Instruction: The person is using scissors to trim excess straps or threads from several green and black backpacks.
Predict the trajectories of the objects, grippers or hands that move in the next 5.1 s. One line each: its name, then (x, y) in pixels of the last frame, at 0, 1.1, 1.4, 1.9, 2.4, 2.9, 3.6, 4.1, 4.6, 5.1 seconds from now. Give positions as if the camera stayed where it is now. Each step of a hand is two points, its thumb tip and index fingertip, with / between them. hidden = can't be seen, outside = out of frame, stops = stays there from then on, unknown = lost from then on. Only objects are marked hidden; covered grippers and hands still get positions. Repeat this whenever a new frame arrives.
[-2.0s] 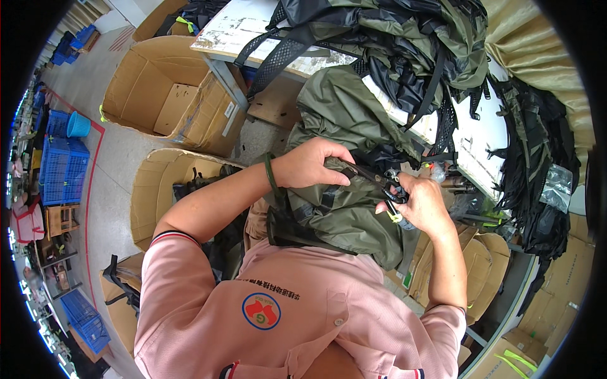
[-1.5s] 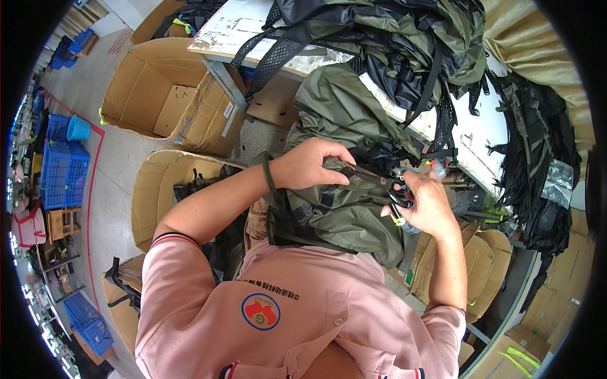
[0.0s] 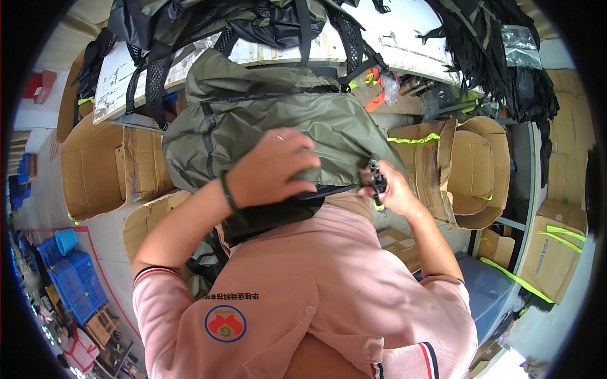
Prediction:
black-handled scissors: (377, 178) (389, 181) (390, 180) (399, 181) (397, 135) (395, 128) (369, 104) (305, 186) (335, 194) (475, 107)
green and black backpack: (266, 142) (278, 140) (276, 142) (273, 146) (249, 162) (236, 166) (187, 220) (156, 267) stops
green and black backpack: (242, 78) (242, 78) (242, 78) (242, 78) (242, 78) (242, 78) (242, 78) (271, 151) (264, 121) (282, 140)
left hand: (309, 185)/(314, 164) (339, 179)/(346, 176) (340, 177)/(348, 176) (341, 178)/(349, 175) (248, 175)/(246, 153) (233, 158)/(237, 157) (154, 284)/(150, 283) (256, 109)/(263, 74) (171, 39)/(180, 47) (126, 135)/(140, 135)
right hand: (364, 190)/(371, 176) (392, 199)/(407, 182) (391, 198)/(408, 182) (387, 194)/(405, 181) (382, 150)/(393, 149) (386, 140)/(396, 140) (352, 119)/(362, 111) (310, 196)/(305, 179) (335, 209)/(329, 196) (459, 106)/(464, 103)

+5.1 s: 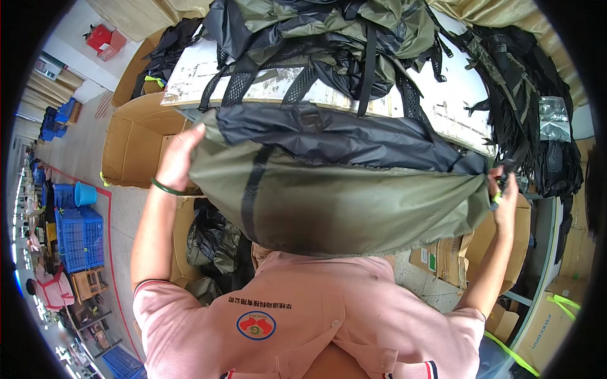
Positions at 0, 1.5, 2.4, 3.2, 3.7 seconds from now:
black-handled scissors: (503, 180) (418, 173) (417, 186) (418, 199) (419, 202)
green and black backpack: (337, 180) (331, 196) (326, 184) (333, 206) (334, 208)
left hand: (202, 129)/(213, 133) (279, 173)/(279, 163) (379, 192)/(379, 184) (388, 198)/(389, 194) (387, 199)/(389, 197)
right hand: (490, 178)/(494, 175) (411, 181)/(414, 175) (405, 199)/(411, 191) (418, 217)/(436, 204) (424, 221)/(441, 206)

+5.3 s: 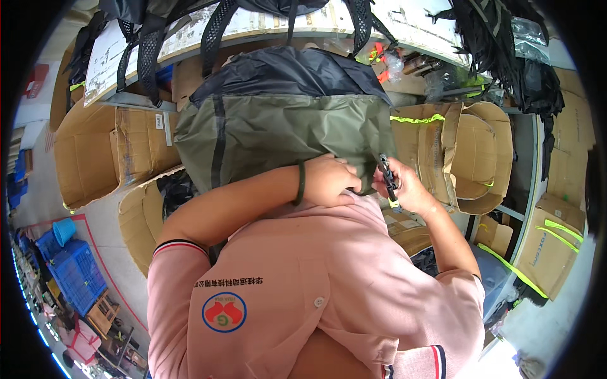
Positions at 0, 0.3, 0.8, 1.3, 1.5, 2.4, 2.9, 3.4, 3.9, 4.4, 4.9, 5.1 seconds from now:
black-handled scissors: (388, 177) (393, 187) (384, 190) (388, 193) (392, 189) (375, 161) outside outside (522, 92) (564, 191) (543, 159) (539, 147)
green and black backpack: (285, 123) (289, 119) (288, 119) (288, 118) (285, 118) (269, 125) (187, 222) (150, 223) stops
green and black backpack: hidden hidden hidden hidden hidden hidden hidden hidden outside (419, 34) (444, 105) (452, 107)
left hand: (349, 201)/(356, 188) (346, 187)/(351, 185) (345, 187)/(352, 183) (344, 186)/(352, 185) (346, 184)/(352, 184) (214, 199)/(223, 186) (219, 278)/(218, 279) (138, 40)/(132, 21) unknown
right hand: (377, 192)/(378, 178) (386, 201)/(401, 188) (391, 207)/(404, 194) (387, 206)/(404, 197) (381, 203)/(395, 192) (362, 175)/(372, 166) outside outside (487, 95)/(500, 97) (547, 197)/(550, 187) (518, 180)/(523, 168) (509, 170)/(512, 152)

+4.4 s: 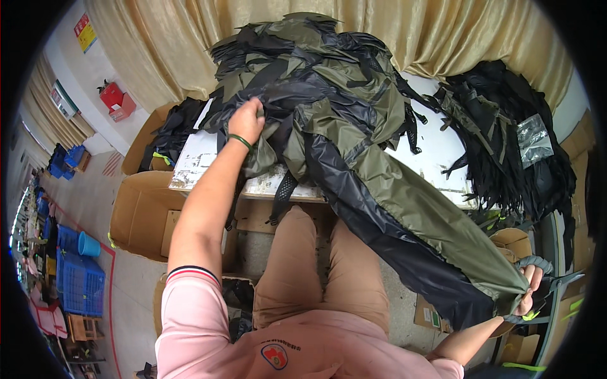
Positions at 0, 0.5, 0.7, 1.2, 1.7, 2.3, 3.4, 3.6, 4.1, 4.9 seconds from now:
black-handled scissors: (545, 284) (517, 273) (507, 268) (514, 275) (466, 278) (402, 262) (409, 254) (409, 257) (406, 257) (331, 263)
green and black backpack: (408, 223) (413, 271) (413, 273) (407, 282) (343, 261) (323, 278) (312, 279) (307, 278) (314, 282) (306, 288)
green and black backpack: (303, 95) (346, 49) (368, 103) (364, 119) stops
left hand: (259, 115)/(256, 106) (314, 65)/(316, 44) (328, 139)/(323, 102) (351, 237)/(350, 224) (241, 282)/(239, 278) (278, 261)/(282, 254) (277, 265)/(272, 259) (274, 258)/(268, 254) (291, 277)/(286, 265) (297, 275)/(290, 265)
right hand: (526, 300)/(532, 289) (491, 300)/(499, 288) (477, 296)/(483, 282) (483, 308)/(493, 292) (452, 289)/(460, 280) (398, 263)/(394, 255) (401, 268)/(407, 263) (401, 268)/(407, 263) (401, 268)/(405, 263) (341, 282)/(352, 259)

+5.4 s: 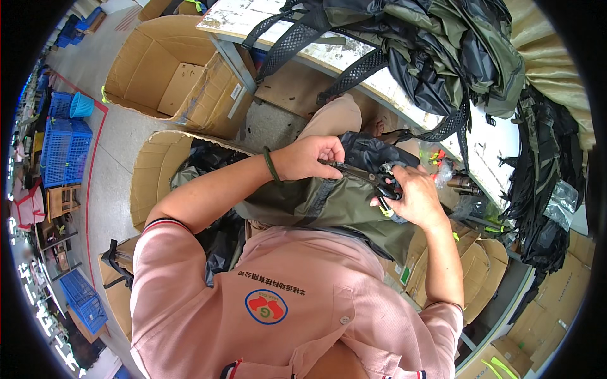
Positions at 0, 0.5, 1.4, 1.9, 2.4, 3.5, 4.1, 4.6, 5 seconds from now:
black-handled scissors: (376, 180) (382, 184) (382, 189) (377, 188) (376, 188) (413, 242) (404, 250) (415, 221) (500, 111)
green and black backpack: (341, 199) (342, 201) (343, 202) (341, 202) (340, 203) (340, 178) (365, 179) (365, 179) (210, 188)
green and black backpack: (471, 57) (471, 57) (471, 57) (471, 57) (471, 57) (471, 57) (471, 57) (471, 57) (488, 60)
left hand: (339, 179)/(340, 166) (339, 182)/(341, 170) (340, 184)/(348, 168) (340, 186)/(352, 169) (341, 187)/(353, 169) (331, 104)/(336, 89) (364, 246)/(368, 240) (307, 195)/(322, 179) (189, 241)/(192, 238)
right hand: (376, 204)/(399, 185) (381, 206)/(402, 190) (380, 216)/(401, 196) (373, 216)/(395, 197) (372, 218)/(393, 199) (399, 250)/(408, 240) (390, 254)/(400, 248) (407, 225)/(414, 216) (487, 101)/(497, 112)

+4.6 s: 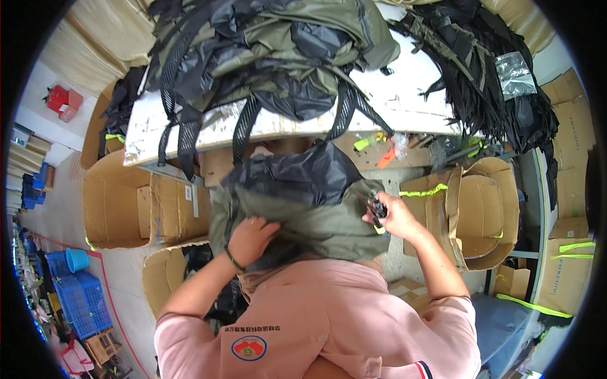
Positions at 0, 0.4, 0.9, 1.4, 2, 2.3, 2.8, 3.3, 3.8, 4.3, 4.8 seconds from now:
black-handled scissors: (376, 208) (380, 58) (396, 55) (433, 219) (415, 223) (386, 240) (385, 187) (393, 178) (379, 154) (401, 234) (400, 228)
green and black backpack: (299, 208) (206, 280) (218, 297) (218, 297) (218, 297) (218, 297) (218, 297) (218, 297) (218, 297) hidden hidden
green and black backpack: (337, 38) (334, 26) (324, 30) (342, 179) (341, 204) (301, 211) (296, 217) (294, 214) (280, 218) (293, 214) (286, 213)
left hand: (272, 246)/(276, 227) (217, 330)/(218, 326) (228, 103)/(221, 71) (305, 133)/(308, 116) (285, 222)/(285, 217) (204, 250)/(206, 242) (254, 207)/(254, 194) (246, 202)/(243, 199) (224, 184)/(221, 181) (348, 254)/(358, 242) (292, 253)/(304, 230)
right hand: (371, 216)/(371, 205) (361, 61)/(378, 61) (373, 61)/(388, 61) (417, 234)/(426, 222) (408, 235)/(413, 225) (386, 252)/(390, 239) (379, 194)/(380, 187) (386, 195)/(391, 187) (377, 166)/(382, 157) (388, 249)/(396, 234) (392, 237)/(399, 229)

